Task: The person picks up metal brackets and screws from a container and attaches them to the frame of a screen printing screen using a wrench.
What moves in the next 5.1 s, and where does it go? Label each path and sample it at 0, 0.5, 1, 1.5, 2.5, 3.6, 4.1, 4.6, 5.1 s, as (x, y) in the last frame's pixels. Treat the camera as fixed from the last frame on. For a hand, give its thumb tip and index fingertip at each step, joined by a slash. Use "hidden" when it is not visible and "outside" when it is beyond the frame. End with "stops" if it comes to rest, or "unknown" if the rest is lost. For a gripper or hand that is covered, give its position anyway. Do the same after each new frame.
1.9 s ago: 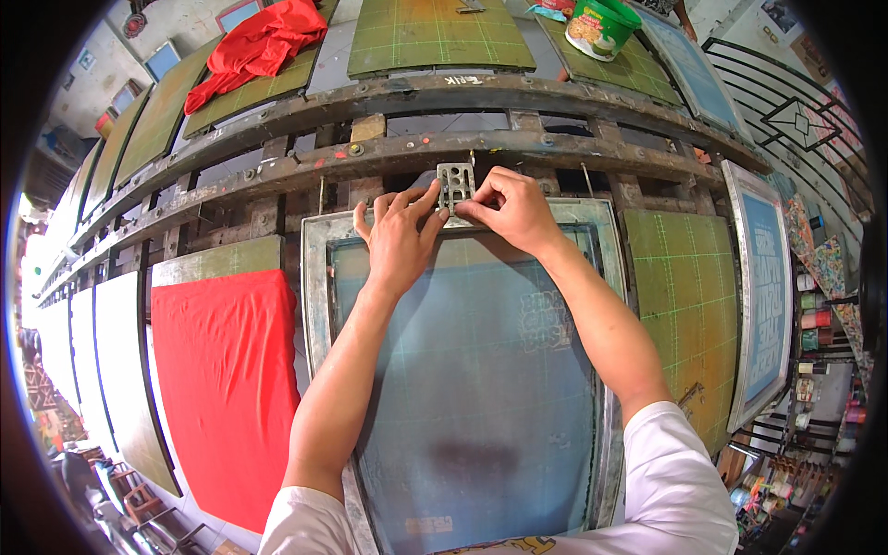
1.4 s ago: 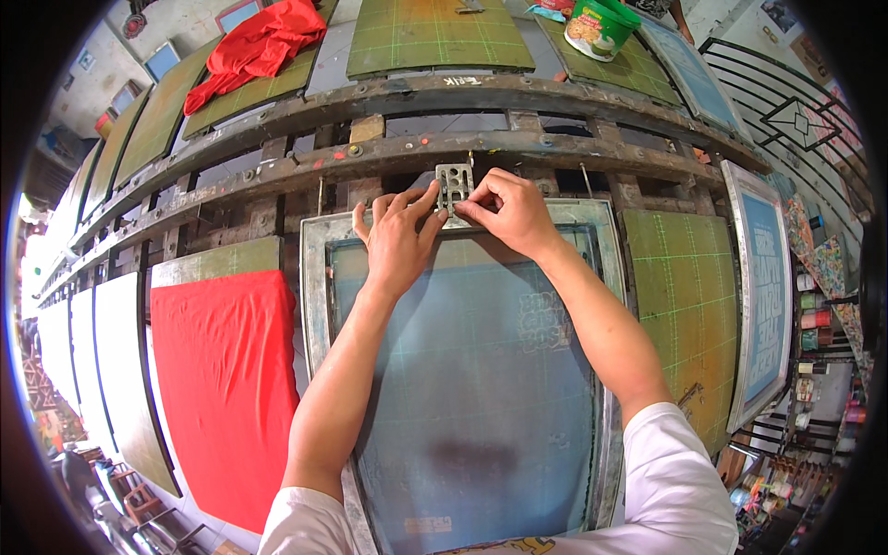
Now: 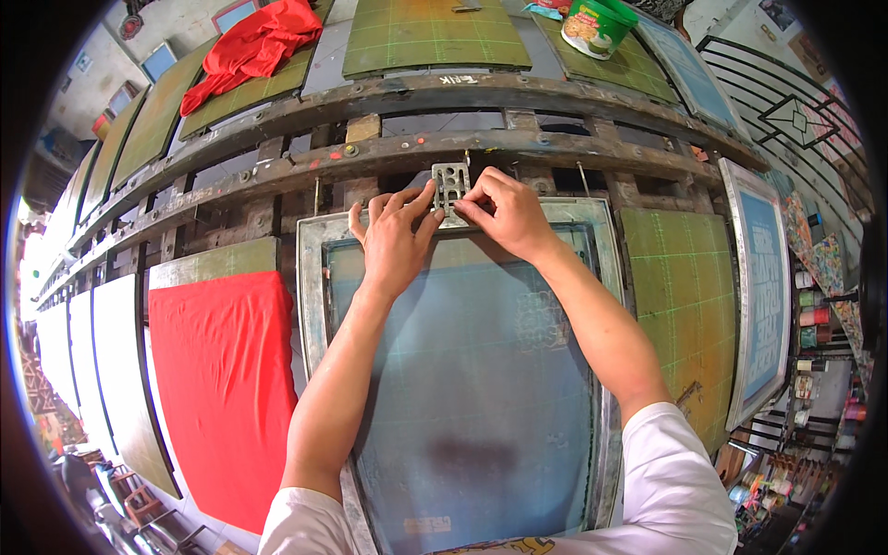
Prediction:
perforated metal bracket: (451, 190) (452, 190) (449, 190) (450, 191) (431, 181) (451, 188) stops
small metal screw: (457, 203) (461, 201) (459, 201) (457, 199) (436, 193) hidden hidden hidden hidden
small metal screw: hidden hidden hidden hidden (673, 414) (452, 204) (438, 201) stops
left hand: (439, 214)/(430, 187) (440, 215)/(431, 187) (438, 214)/(429, 187) (439, 216)/(429, 188) (419, 205)/(413, 175) (439, 214)/(430, 185) (436, 218)/(430, 187) unknown
right hand: (460, 206)/(478, 202) (465, 208)/(474, 201) (461, 208)/(470, 199) (459, 205)/(469, 197) (673, 422)/(680, 418) (460, 211)/(455, 195) (447, 211)/(438, 194) stops

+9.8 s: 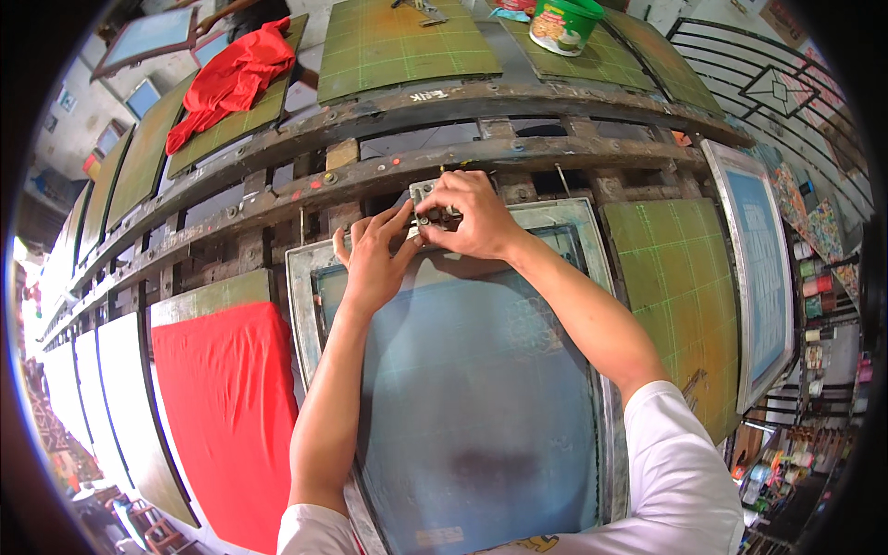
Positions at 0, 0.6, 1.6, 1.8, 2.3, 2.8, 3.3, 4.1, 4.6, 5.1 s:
right hand: (421, 232)/(437, 218) (415, 236)/(432, 222) (423, 230)/(432, 215) (425, 228)/(431, 211) (449, 196)/(457, 199) (446, 204)/(458, 209) (446, 203)/(459, 208) (429, 227)/(428, 218) stops

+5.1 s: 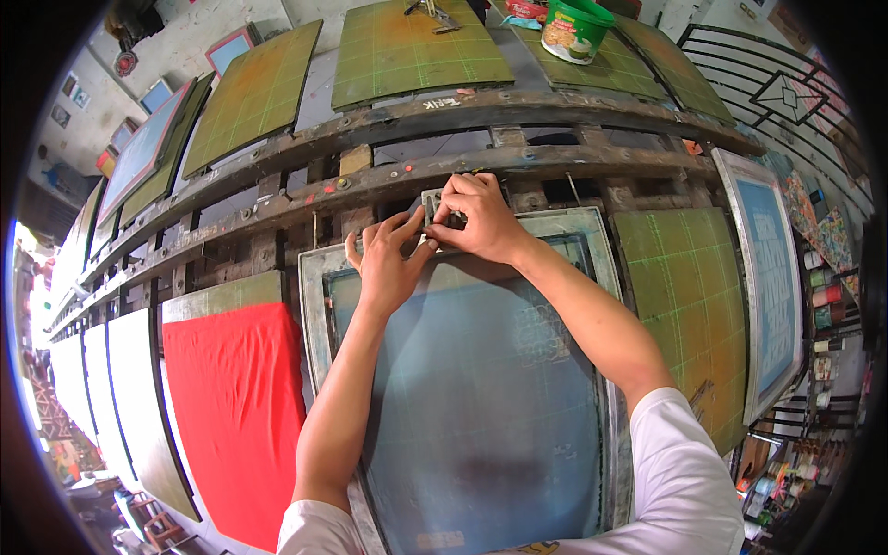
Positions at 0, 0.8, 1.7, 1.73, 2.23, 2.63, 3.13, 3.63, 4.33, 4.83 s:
dark metal wrench: hidden hidden hidden hidden hidden hidden hidden (574, 57) (515, 228) (493, 226)
right hand: (436, 231)/(442, 223) (426, 234)/(437, 226) (431, 232)/(438, 222) (431, 232)/(437, 222) (431, 233)/(440, 226) (475, 186)/(492, 155) (597, 84)/(589, 91) (579, 62)/(567, 70) (502, 211)/(485, 226) (502, 229)/(491, 228)

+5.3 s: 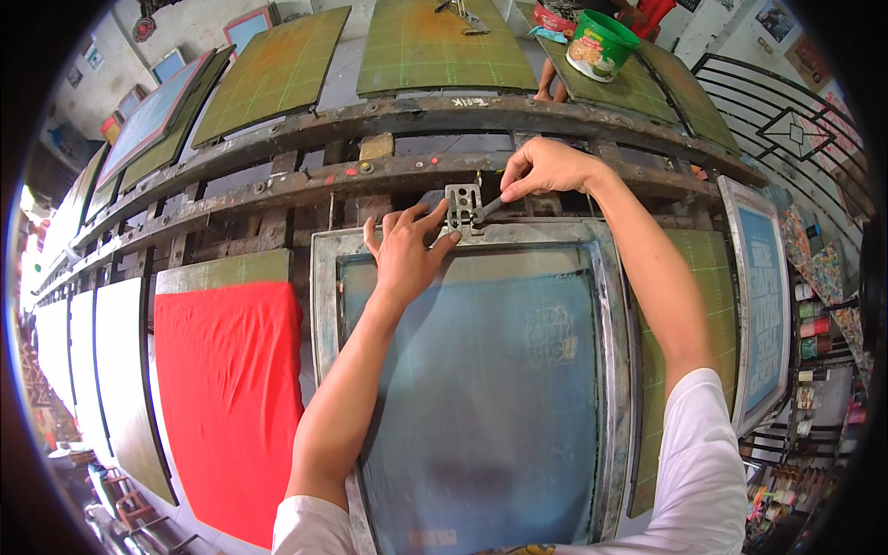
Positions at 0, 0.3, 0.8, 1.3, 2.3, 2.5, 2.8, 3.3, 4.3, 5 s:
dark metal wrench: (499, 201) (495, 204) (479, 194) (503, 215) (500, 204) (495, 196) (505, 215) (487, 254) (480, 190) (492, 261)
right hand: (506, 201)/(510, 195) (505, 198)/(508, 190) (483, 191)/(473, 165) (502, 210)/(534, 199) (509, 193)/(513, 191) (498, 182)/(503, 176) (512, 212)/(539, 219) (488, 261)/(474, 268) (476, 178)/(473, 164) (491, 256)/(505, 286)

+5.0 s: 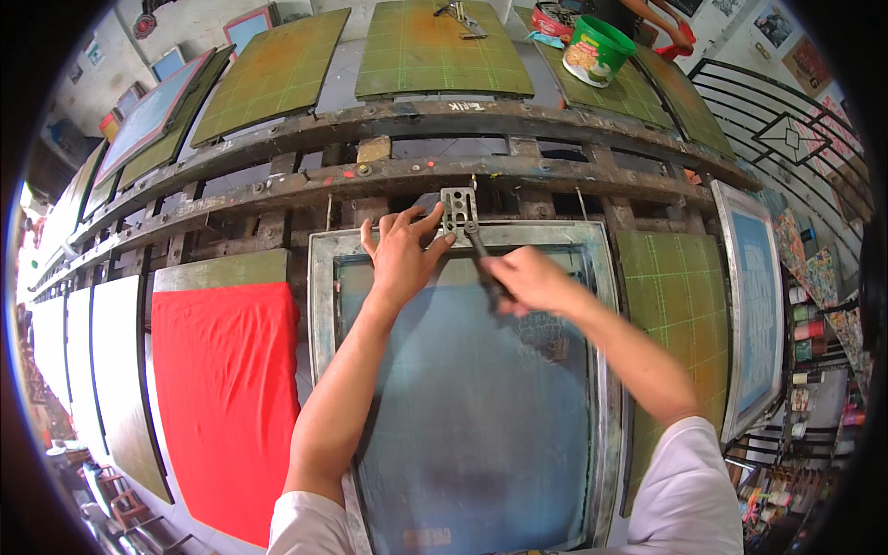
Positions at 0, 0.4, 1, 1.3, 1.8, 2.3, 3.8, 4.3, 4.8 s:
dark metal wrench: (484, 264) (502, 235) (488, 203) (485, 198) (496, 210) (447, 270) (480, 223) (487, 223) (488, 225)
right hand: (483, 258)/(497, 288) (504, 245)/(494, 247) (497, 194)/(501, 188) (491, 188)/(492, 181) (507, 206)/(528, 203) (448, 263)/(441, 275) (465, 226)/(484, 224) stops

